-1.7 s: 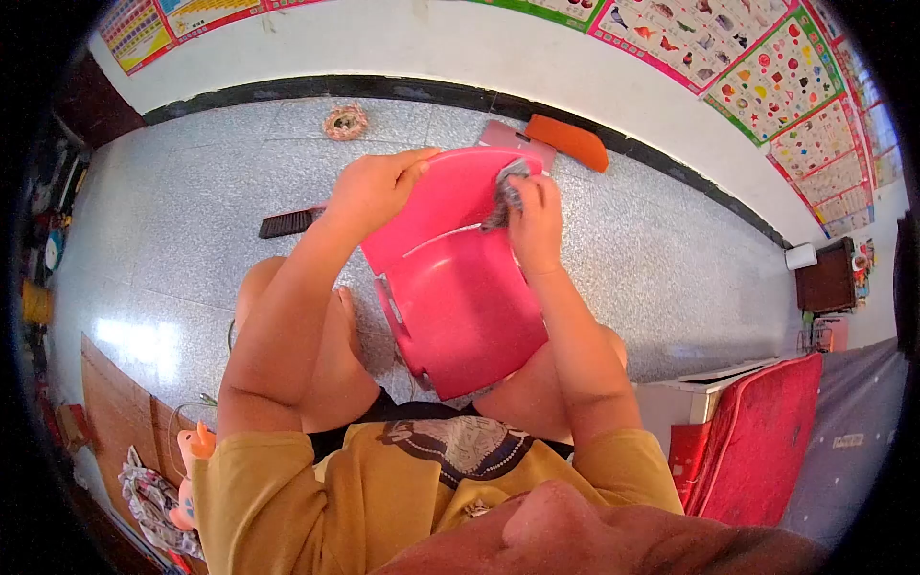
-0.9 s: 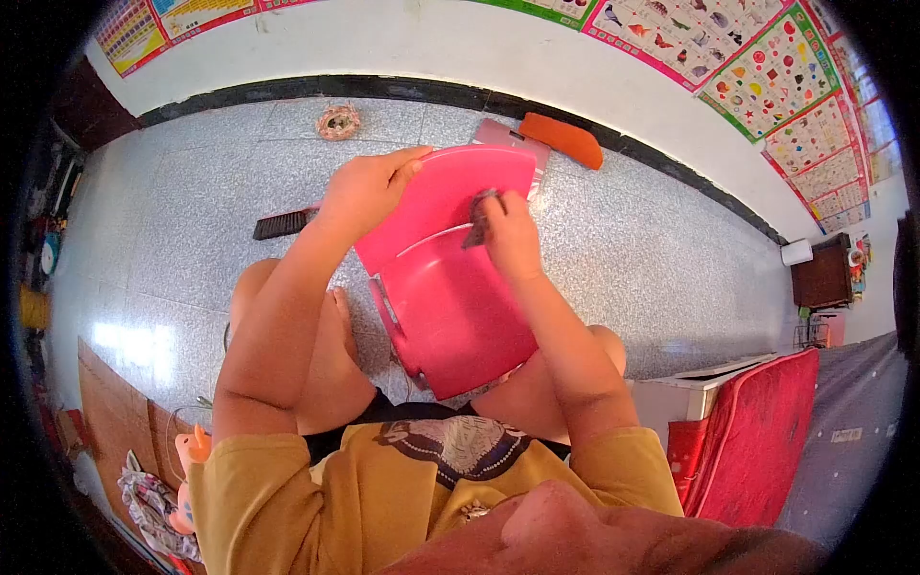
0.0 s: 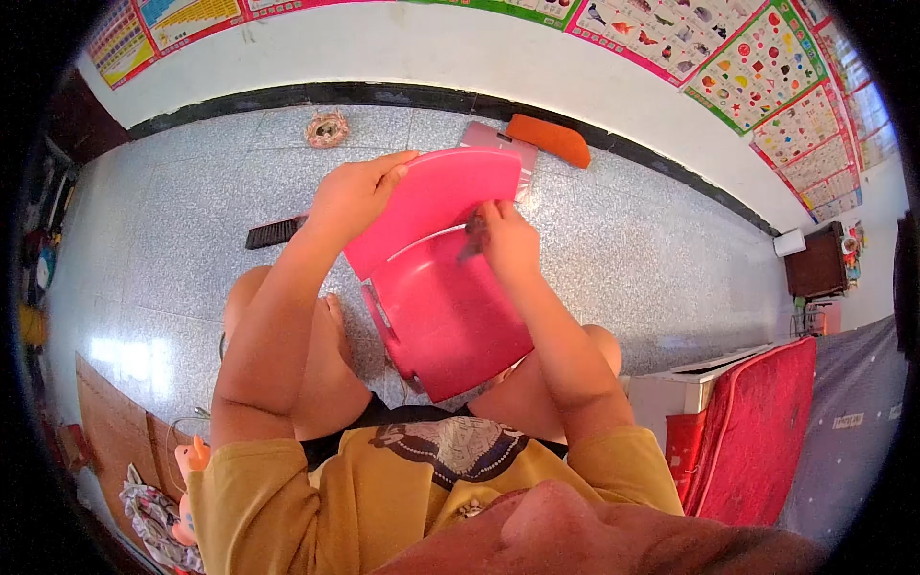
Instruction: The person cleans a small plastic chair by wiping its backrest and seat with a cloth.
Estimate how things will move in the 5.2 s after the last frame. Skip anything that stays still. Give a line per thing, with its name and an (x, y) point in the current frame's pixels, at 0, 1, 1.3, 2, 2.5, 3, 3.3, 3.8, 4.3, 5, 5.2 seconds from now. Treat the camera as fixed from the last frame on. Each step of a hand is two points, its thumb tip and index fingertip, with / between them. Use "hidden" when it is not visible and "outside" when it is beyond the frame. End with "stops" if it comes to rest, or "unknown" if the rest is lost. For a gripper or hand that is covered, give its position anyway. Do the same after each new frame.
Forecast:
grey striped cloth: (474, 231) (487, 208) (473, 239) (400, 226) (451, 192) (503, 173) (422, 205) (515, 174) (417, 211) (478, 169) (414, 189)
left hand: (402, 170)/(411, 157) (401, 171)/(409, 157) (403, 172)/(411, 157) (407, 167)/(414, 155) (412, 164)/(416, 154) (410, 162)/(413, 155) (410, 159)/(412, 154) (408, 161)/(412, 154) (411, 160)/(415, 153) (382, 212)/(367, 184) (381, 206)/(369, 178)
right hand: (487, 227)/(486, 213) (493, 207)/(503, 197) (482, 235)/(489, 222) (408, 228)/(403, 204) (458, 203)/(461, 167) (506, 187)/(512, 155) (434, 219)/(425, 181) (522, 187)/(524, 154) (432, 224)/(423, 193) (478, 182)/(483, 150) (425, 201)/(413, 170)

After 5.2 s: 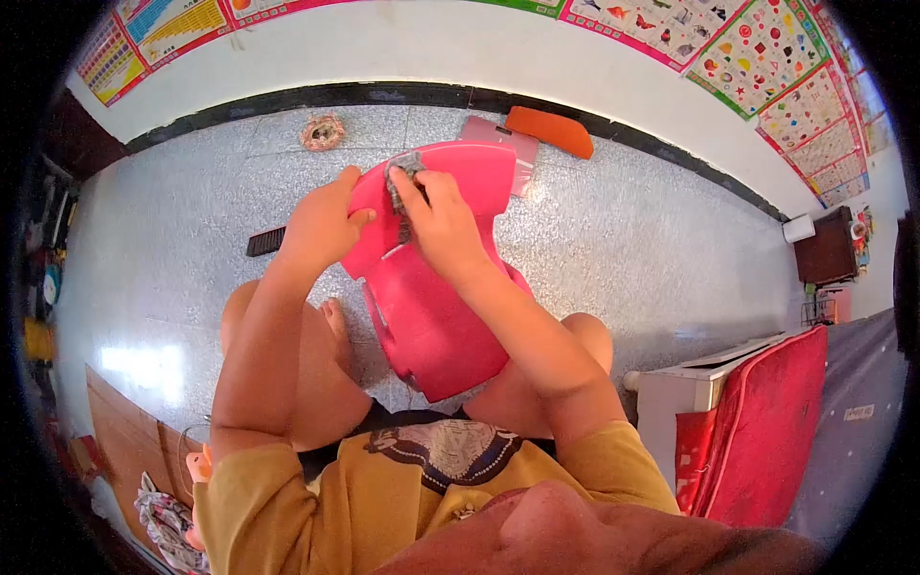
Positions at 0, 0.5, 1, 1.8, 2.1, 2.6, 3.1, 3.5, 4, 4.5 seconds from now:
grey striped cloth: (401, 194) (482, 170) (466, 181) (454, 181) (407, 241) (423, 215) (454, 188) (424, 215) (397, 247) (451, 194)
left hand: (369, 213)/(355, 185) (371, 212)/(355, 185) (371, 206)/(355, 188) (362, 183)/(356, 187) (362, 180)/(354, 186) (363, 182)/(356, 184) (363, 182)/(355, 187) (363, 182)/(353, 186) (364, 180)/(353, 185) (367, 187)/(356, 184)
right hand: (414, 206)/(398, 175) (493, 193)/(485, 153) (479, 185)/(477, 153) (465, 195)/(464, 164) (416, 247)/(409, 234) (435, 224)/(424, 204) (467, 198)/(461, 170) (440, 222)/(427, 203) (405, 257)/(394, 243) (469, 203)/(458, 176)

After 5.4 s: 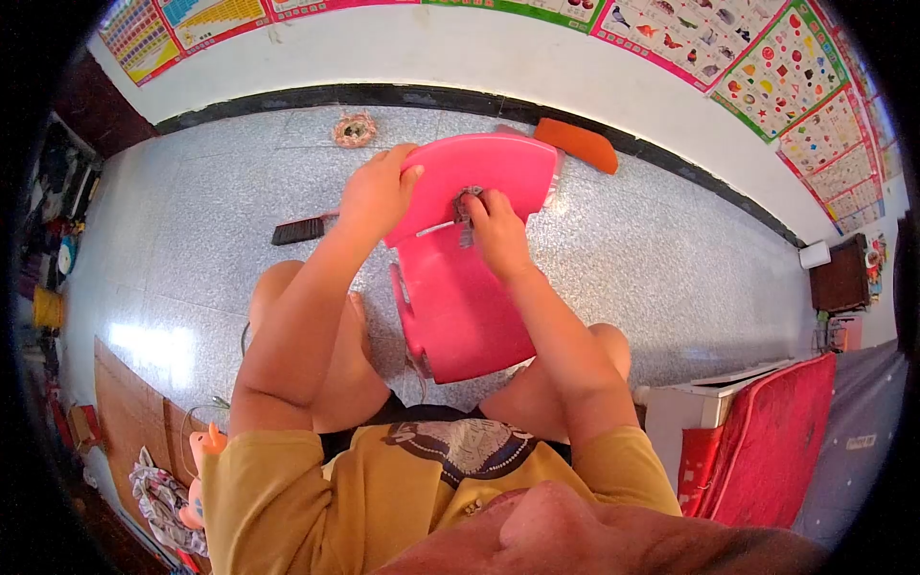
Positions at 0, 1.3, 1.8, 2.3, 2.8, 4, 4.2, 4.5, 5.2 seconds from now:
grey striped cloth: (466, 211) (451, 180) (446, 171) (472, 164) (527, 151) (501, 201) (508, 176) (493, 194) (410, 188)
left hand: (417, 168)/(412, 148) (386, 157)/(410, 157) (386, 150)/(400, 156) (390, 155)/(393, 155) (394, 162)/(396, 149) stops
right hand: (471, 215)/(467, 201) (470, 182)/(456, 155) (457, 171)/(456, 156) (477, 165)/(481, 143) (539, 159)/(546, 133) (514, 195)/(527, 182) (519, 178)/(535, 163) (508, 191)/(519, 176) (424, 204)/(411, 182)

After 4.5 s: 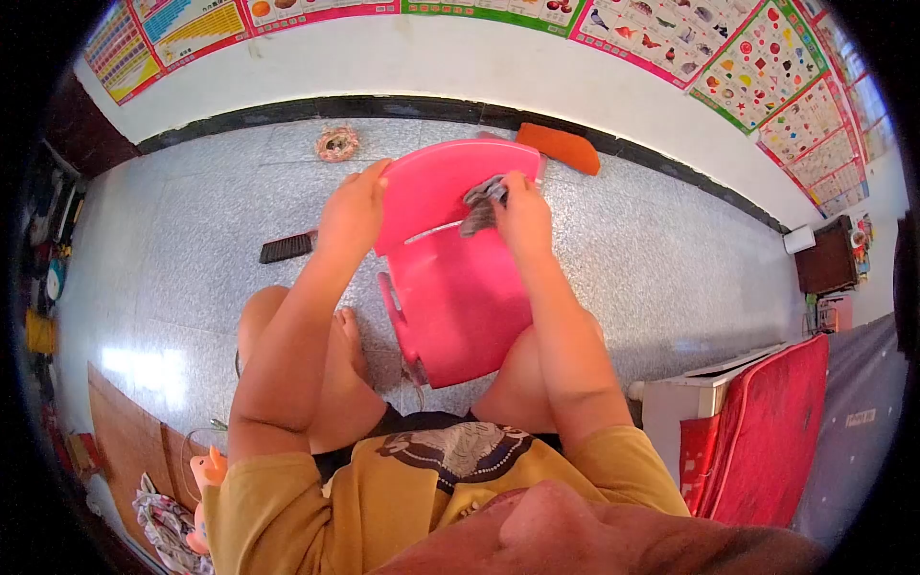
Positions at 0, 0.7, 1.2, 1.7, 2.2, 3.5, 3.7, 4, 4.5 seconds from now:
small pink plastic chair: (453, 263) (436, 272) (444, 268) (461, 255) (468, 258) (471, 255) stops
grey striped cloth: (482, 204) (400, 203) (433, 190) (383, 180) (395, 180) (425, 158) (422, 165) (453, 145) (425, 150)
left hand: (382, 180)/(385, 161) (382, 177)/(383, 160) (425, 221)/(439, 173) (370, 190)/(384, 155) (373, 193)/(396, 167) (403, 174)/(426, 152) (390, 184)/(429, 168) (431, 153)/(465, 133) (406, 156)/(438, 129)
right hand: (496, 200)/(506, 185) (415, 219)/(402, 197) (431, 212)/(438, 172) (498, 168)/(538, 145) (502, 167)/(537, 146) (504, 172)/(529, 155) stops

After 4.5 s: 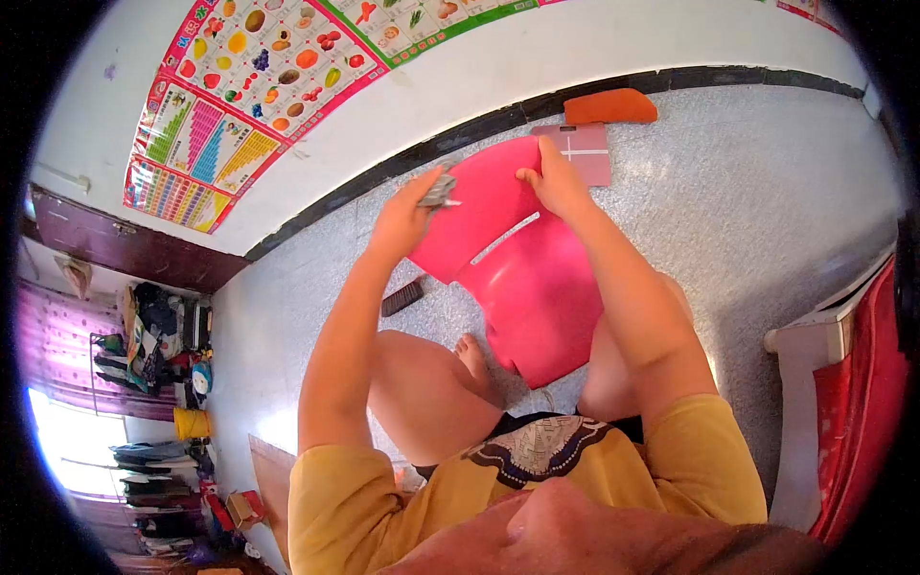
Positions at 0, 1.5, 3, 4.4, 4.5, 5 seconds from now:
small pink plastic chair: (516, 260) (518, 261) (503, 281) (491, 275) (493, 275) (489, 284)
grey striped cloth: (438, 190) (440, 189) (427, 220) (476, 209) (512, 167) (457, 236)
left hand: (426, 201)/(439, 168) (446, 191)/(433, 179) (360, 193)/(388, 170) (416, 210)/(425, 204) stops
right hand: (520, 172)/(536, 147) (518, 171)/(535, 148) (463, 250)/(457, 232) (496, 218)/(480, 199) (521, 179)/(516, 154) (478, 251)/(457, 228)

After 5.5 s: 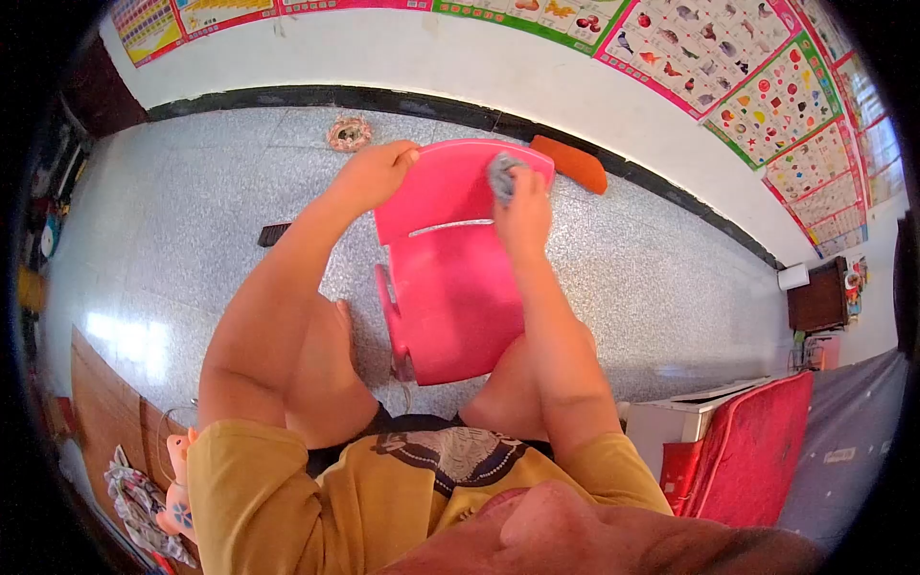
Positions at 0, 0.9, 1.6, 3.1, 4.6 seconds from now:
grey striped cloth: (502, 177) (448, 204) (445, 204) (540, 191) (539, 196)
right hand: (500, 198)/(512, 171) (457, 217)/(458, 193) (457, 216)/(459, 197) (541, 197)/(557, 182) (539, 185)/(549, 181)

